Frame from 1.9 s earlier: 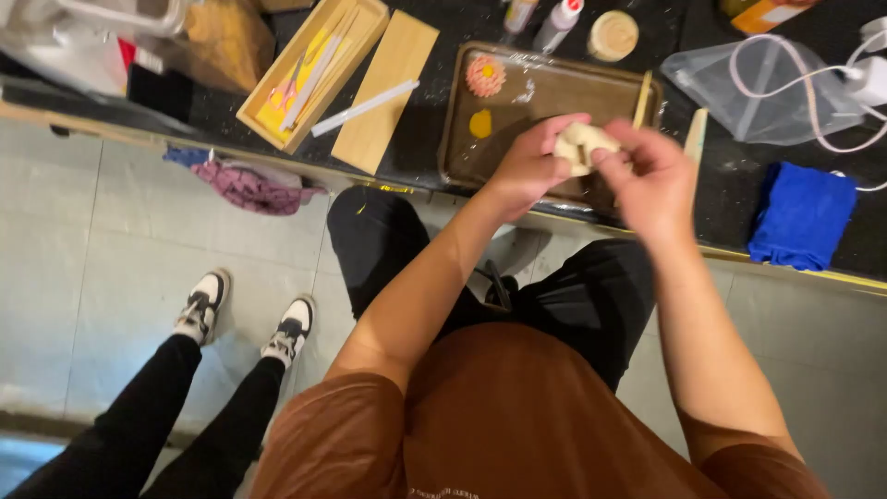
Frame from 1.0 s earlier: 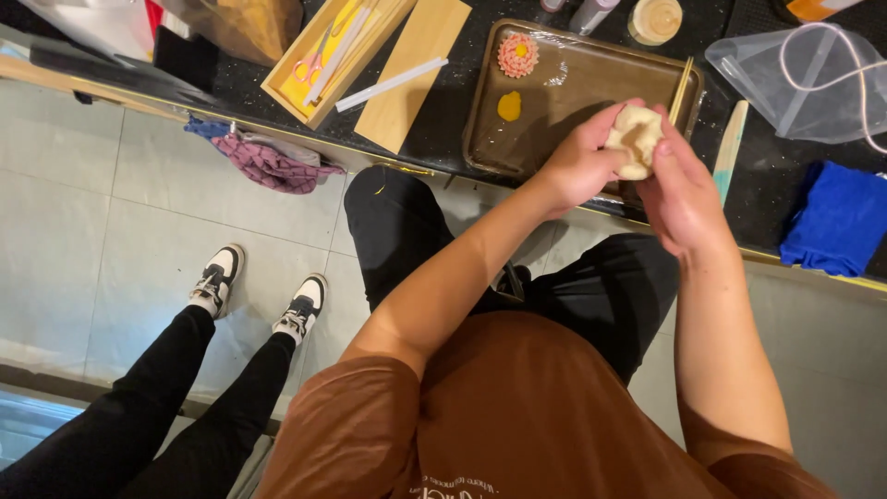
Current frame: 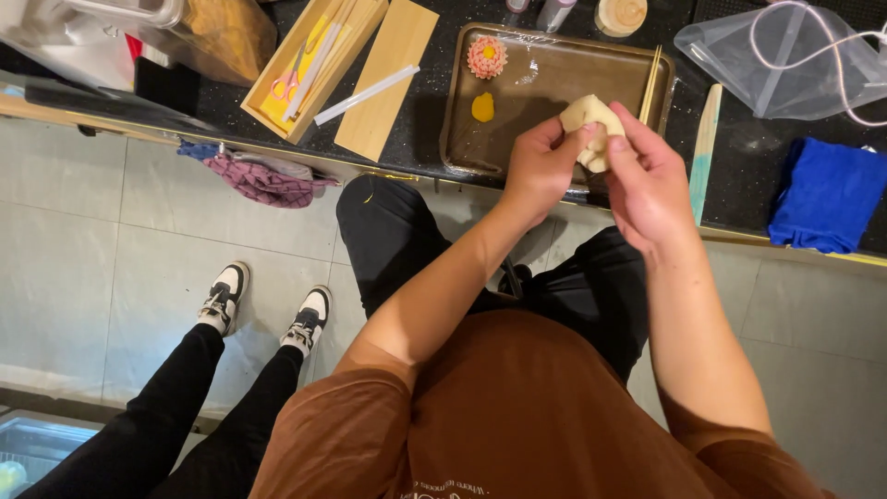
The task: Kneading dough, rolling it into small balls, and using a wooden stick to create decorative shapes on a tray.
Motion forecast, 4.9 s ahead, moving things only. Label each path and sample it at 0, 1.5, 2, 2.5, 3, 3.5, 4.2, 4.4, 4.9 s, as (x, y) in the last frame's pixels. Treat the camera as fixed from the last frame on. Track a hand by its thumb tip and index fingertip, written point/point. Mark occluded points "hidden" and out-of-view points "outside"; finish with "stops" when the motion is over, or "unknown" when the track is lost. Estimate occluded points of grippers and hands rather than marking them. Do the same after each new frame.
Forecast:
large lump of white dough: (592, 130) (596, 127) (607, 142) (604, 141) (597, 123) (605, 146) (604, 127) (593, 125) (593, 130)
left hand: (589, 123)/(589, 118) (606, 117)/(592, 106) (615, 145)/(600, 127) (601, 140)/(607, 127) (586, 155)/(580, 101) (591, 137)/(612, 112) (615, 120)/(601, 99) (580, 113)/(578, 105) (602, 139)/(577, 113)
right hand: (615, 138)/(615, 110) (621, 147)/(635, 110) (625, 134)/(632, 114) (629, 146)/(654, 82) (596, 116)/(595, 98) (631, 120)/(616, 101) (630, 124)/(626, 96) (609, 144)/(652, 93) (626, 144)/(623, 113)

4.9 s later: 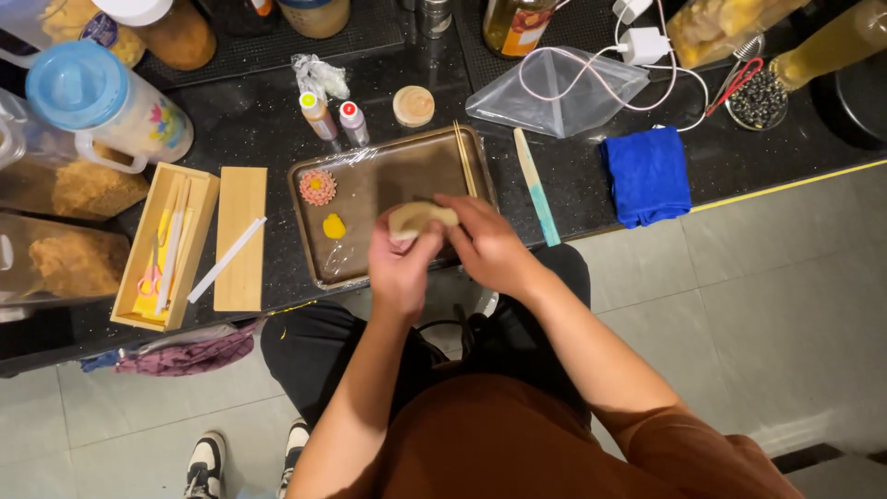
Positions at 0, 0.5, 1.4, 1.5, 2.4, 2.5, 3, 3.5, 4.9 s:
large lump of white dough: (421, 219) (406, 231) (376, 244) (377, 247) (358, 268) (361, 270) (322, 293) (363, 254) (414, 228)
clear plastic sheet: (557, 93) (557, 93) (557, 93) (557, 93) (500, 176) (502, 175) (395, 193) (375, 203) (357, 209)
teal and cream knife: (535, 186) (535, 186) (460, 181) (426, 170) (411, 180) stops
folded blue cloth: (647, 176) (650, 164) (686, 177) stops
left hand: (435, 221)/(410, 206) (413, 222)/(385, 210) (381, 233)/(352, 225) (380, 234)/(351, 226) (361, 262)/(333, 252) (363, 266)/(335, 254) (323, 290)/(290, 283) (373, 252)/(343, 238) (415, 221)/(403, 201)
right hand: (448, 223)/(434, 200) (627, 189)/(636, 168) (481, 221)/(486, 210) (443, 200)/(450, 195) (536, 207)/(520, 210) (531, 205)/(529, 208) (451, 216)/(442, 214) (417, 230)/(417, 209) (486, 217)/(493, 197)

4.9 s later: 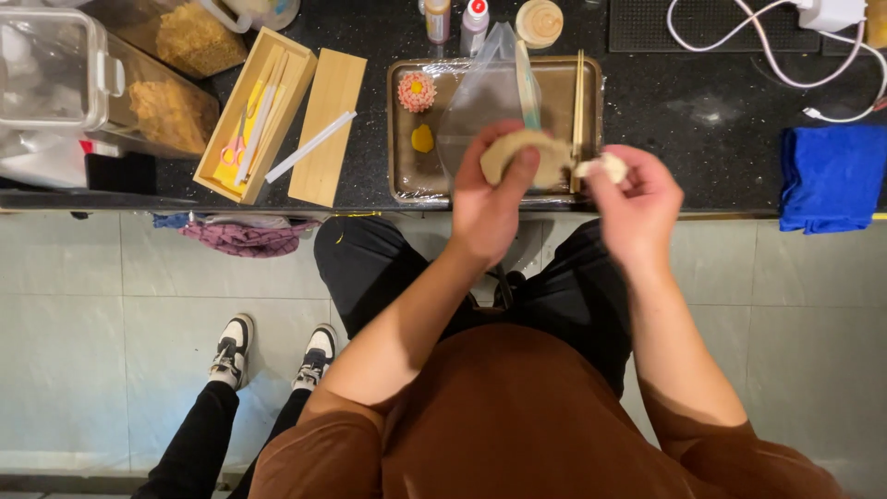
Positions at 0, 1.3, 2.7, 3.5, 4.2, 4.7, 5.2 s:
large lump of white dough: (527, 157) (555, 102) stops
small piece of white dough: (606, 168) (537, 176) (524, 204) (525, 200) (530, 190) (525, 195) (531, 190)
left hand: (533, 149)/(519, 126) (532, 171)/(532, 150) (503, 191)/(529, 188) (527, 209)/(521, 187) (508, 206)/(523, 162) (524, 191)/(527, 168) (531, 188)/(528, 171)
right hand: (594, 167)/(609, 147) (543, 220)/(570, 163) (535, 211)/(526, 195) (537, 192)/(529, 178) (538, 196)/(551, 183) (538, 208)/(551, 183) (538, 206)/(526, 191)

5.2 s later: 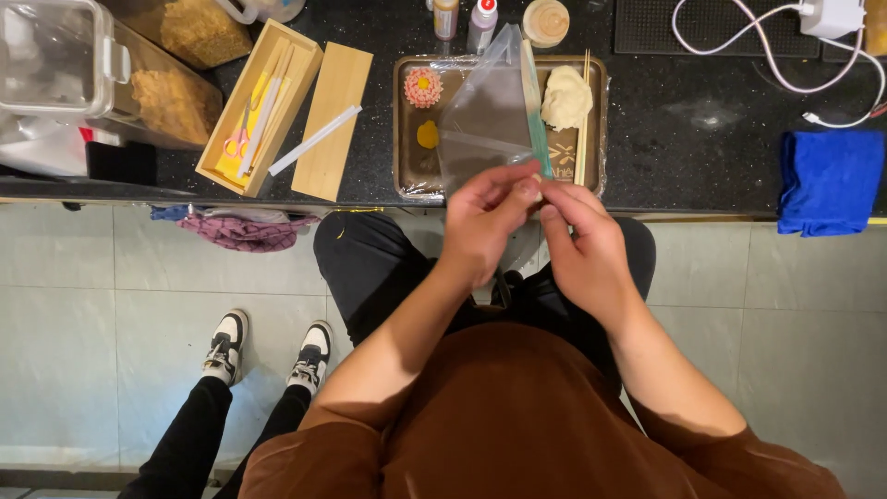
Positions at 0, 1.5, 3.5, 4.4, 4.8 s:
small piece of white dough: (536, 186) (522, 203) hidden (486, 242) (482, 214)
left hand: (536, 184)/(532, 168) (499, 206)/(516, 171) (463, 217)/(494, 189) (440, 181)/(504, 145) (438, 163)/(503, 153)
right hand: (544, 201)/(533, 186) (532, 205)/(529, 190) (424, 237)/(407, 161) (471, 235)/(466, 137) (493, 226)/(480, 193)

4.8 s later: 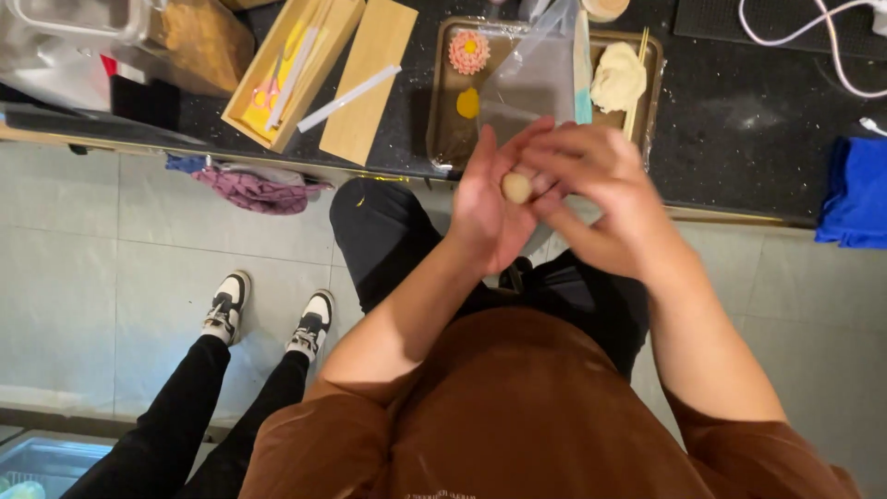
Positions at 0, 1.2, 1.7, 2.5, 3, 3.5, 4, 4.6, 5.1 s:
small piece of white dough: (517, 187) hidden (524, 114) stops
clear plastic sheet: (529, 76) (567, 75) (547, 113) (538, 122) (534, 129) stops
round wooden press: (604, 6) (604, 6) (604, 6) (604, 6) outside outside (516, 107) (522, 103) (526, 103)
left hand: (485, 125)/(552, 123) (561, 138)/(564, 105) (535, 136)/(533, 111) (503, 153)/(513, 136) (481, 163)/(514, 130) (476, 170)/(511, 140) (488, 155)/(501, 134) (496, 147)/(522, 120) (485, 162)/(518, 123)
right hand: (539, 195)/(530, 159) (629, 15)/(625, 12) (587, 85)/(579, 76) (574, 161)/(556, 146) (615, 21)/outside (606, 15)/outside (533, 137)/(514, 81) (530, 134)/(514, 82) (529, 133)/(506, 84)

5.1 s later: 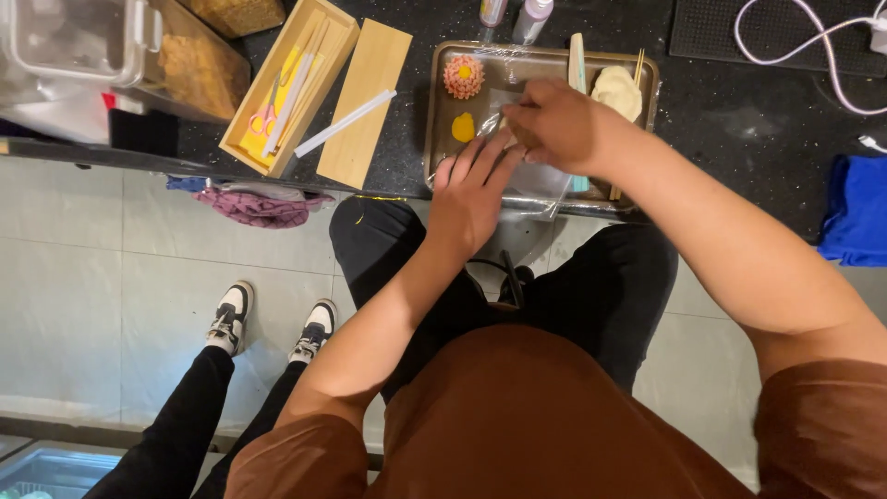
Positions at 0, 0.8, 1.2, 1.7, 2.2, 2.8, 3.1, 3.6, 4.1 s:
small piece of white dough: (523, 137) (523, 137) (523, 137) (523, 137) (523, 137) (545, 148) (567, 119) (598, 103) (575, 148)
clear plastic sheet: (535, 173) (535, 173) (535, 173) (535, 173) (535, 173) (547, 170) (569, 142) (598, 125) (601, 159)
round wooden press: (525, 129) (521, 129) (520, 126) (602, 50) (618, 9) (629, 26) stops
left hand: (485, 186)/(518, 148) (498, 185)/(521, 149) (509, 170)/(522, 150) (496, 174)/(506, 149) (512, 166)/(508, 160) (524, 190)/(482, 136) (512, 191)/(487, 129) (579, 175)/(546, 114) (575, 178)/(578, 134)
right hand: (529, 156)/(505, 107) (529, 156)/(507, 107) (531, 153)/(510, 107) (599, 84)/(612, 6) (593, 28)/(602, 22) (572, 131)/(562, 128) (637, 82)/(631, 86) (684, 95)/(677, 89) (645, 137)/(628, 134)

